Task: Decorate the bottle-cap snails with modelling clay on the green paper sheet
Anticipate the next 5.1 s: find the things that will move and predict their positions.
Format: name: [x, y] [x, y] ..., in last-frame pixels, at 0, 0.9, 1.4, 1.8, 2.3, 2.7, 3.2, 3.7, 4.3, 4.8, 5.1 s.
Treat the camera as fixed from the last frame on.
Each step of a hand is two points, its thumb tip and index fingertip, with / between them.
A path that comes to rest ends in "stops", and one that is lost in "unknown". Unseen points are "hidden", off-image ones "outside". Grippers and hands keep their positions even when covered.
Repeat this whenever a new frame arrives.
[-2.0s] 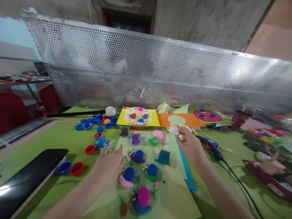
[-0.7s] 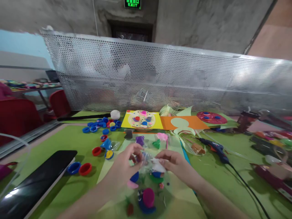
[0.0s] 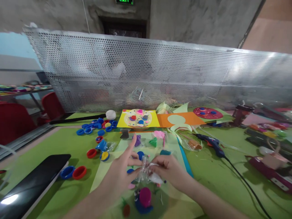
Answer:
white clay in clear plastic bag: [152, 175] [154, 182] [160, 161] [167, 146] [170, 141] [170, 142] [170, 141] [169, 137] stops
left hand: [143, 167]/[136, 137] [144, 170]/[133, 138] [138, 148]/[129, 134] [141, 153]/[135, 139] [140, 150]/[138, 142] [142, 155]/[137, 144] [135, 151]/[133, 140] [131, 160]/[132, 149] [116, 188]/[132, 164] [118, 188]/[125, 167] [115, 193]/[112, 175]
right hand: [149, 168]/[152, 175] [146, 175]/[150, 177] [154, 151]/[156, 158] [164, 147]/[162, 133] [170, 146]/[173, 142] [169, 146]/[172, 145] [169, 144]/[171, 142] [164, 151]/[166, 145] stops

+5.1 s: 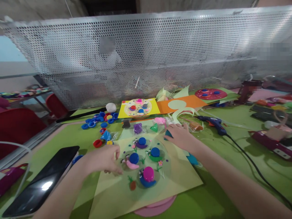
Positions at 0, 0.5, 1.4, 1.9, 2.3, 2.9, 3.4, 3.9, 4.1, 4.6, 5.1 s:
white clay in clear plastic bag: [168, 122] [168, 122] [171, 124] [172, 123] [169, 123] [159, 125] [144, 139] [147, 144] [148, 145] [164, 125] [168, 126]
right hand: [165, 135]/[167, 130] [165, 135]/[166, 130] [171, 126]/[174, 127] [171, 125]/[175, 122] [169, 127]/[169, 121] [168, 121]/[167, 128] [153, 139]/[155, 145] [147, 150]/[148, 151] [146, 153]/[148, 153] [159, 130]/[162, 133] [166, 132]/[173, 136]

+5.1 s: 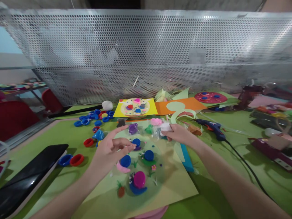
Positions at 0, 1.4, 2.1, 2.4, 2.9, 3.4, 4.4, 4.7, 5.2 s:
white clay in clear plastic bag: [164, 128] [170, 139] stops
left hand: [135, 142]/[126, 127] [142, 159]/[132, 133] [147, 183]/[152, 150] [148, 185]/[149, 149] [149, 186]/[147, 149] [151, 190]/[148, 151] [144, 171]/[136, 136] [144, 175]/[136, 137] [146, 182]/[142, 142]
right hand: [162, 134]/[169, 139] [142, 170]/[142, 159] [146, 171]/[150, 168] [145, 169]/[151, 165] [146, 164]/[151, 160] [147, 163]/[151, 160] [148, 159]/[157, 151] [149, 161]/[158, 152] [149, 166]/[156, 155]

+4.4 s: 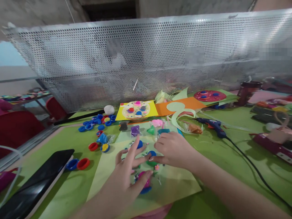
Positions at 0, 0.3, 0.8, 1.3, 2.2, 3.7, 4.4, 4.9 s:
left hand: [148, 171]/[138, 137] [147, 174]/[138, 139] [150, 181]/[144, 142] [153, 189]/[148, 146] [160, 186]/[157, 153] [150, 170]/[137, 137] [145, 163]/[150, 159] [147, 164]/[149, 160]
right hand: [151, 160]/[159, 151] [152, 161]/[160, 152] [153, 166]/[159, 155] [152, 170]/[160, 160] [148, 169]/[153, 166] unknown

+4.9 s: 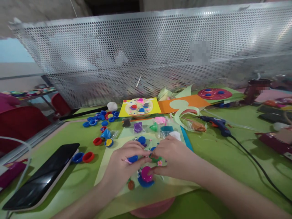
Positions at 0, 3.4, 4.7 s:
left hand: [150, 158]/[152, 155] [143, 149]/[142, 146] [141, 144]/[140, 149]

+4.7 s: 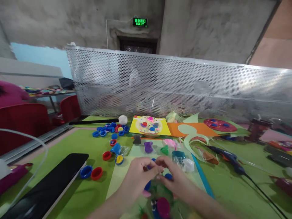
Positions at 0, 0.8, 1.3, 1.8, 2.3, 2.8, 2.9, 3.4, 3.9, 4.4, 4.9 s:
small piece of white clay: [158, 168] hidden hidden hidden hidden hidden hidden hidden hidden [167, 177] hidden
left hand: [163, 166]/[160, 172] [172, 174]/[176, 189] [170, 180]/[174, 180] [173, 182]/[176, 183] [164, 173]/[165, 178] [169, 180]/[172, 183] [179, 196]/[179, 198] [185, 207]/[177, 197] [172, 189]/[173, 183] [159, 154]/[171, 185] [177, 196]/[179, 205]
right hand: [157, 175]/[154, 166] [162, 180]/[162, 170] [161, 185]/[160, 168] [162, 186]/[160, 169] [160, 185]/[161, 170] [163, 183]/[163, 170] [164, 188]/[163, 174] [165, 189]/[163, 172] [165, 184]/[163, 166] [166, 183]/[165, 165] [163, 206]/[156, 176]

